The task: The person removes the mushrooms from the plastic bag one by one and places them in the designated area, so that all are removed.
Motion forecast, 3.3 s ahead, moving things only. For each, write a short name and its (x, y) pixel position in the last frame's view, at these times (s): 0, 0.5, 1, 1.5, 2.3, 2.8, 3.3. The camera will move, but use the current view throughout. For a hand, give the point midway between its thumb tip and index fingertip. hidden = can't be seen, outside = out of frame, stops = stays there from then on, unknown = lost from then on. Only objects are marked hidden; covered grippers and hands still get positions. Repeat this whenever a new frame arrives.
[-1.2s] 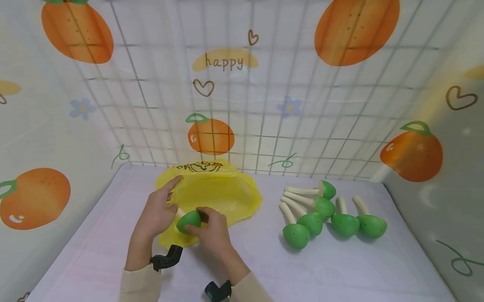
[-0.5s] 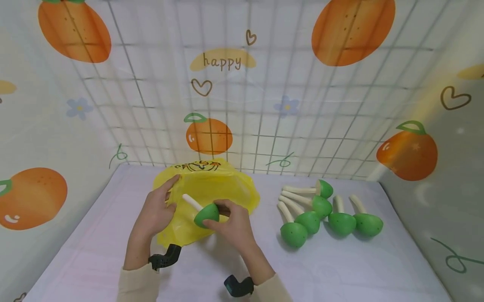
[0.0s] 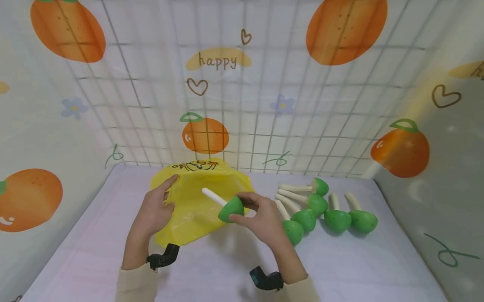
green-capped toy mushroom with white stem: (227, 207) (268, 206) (309, 214) (340, 227) (345, 241) stops
right hand: (249, 203) (288, 202) (328, 208) (356, 221) (361, 235) (360, 234) (359, 232)

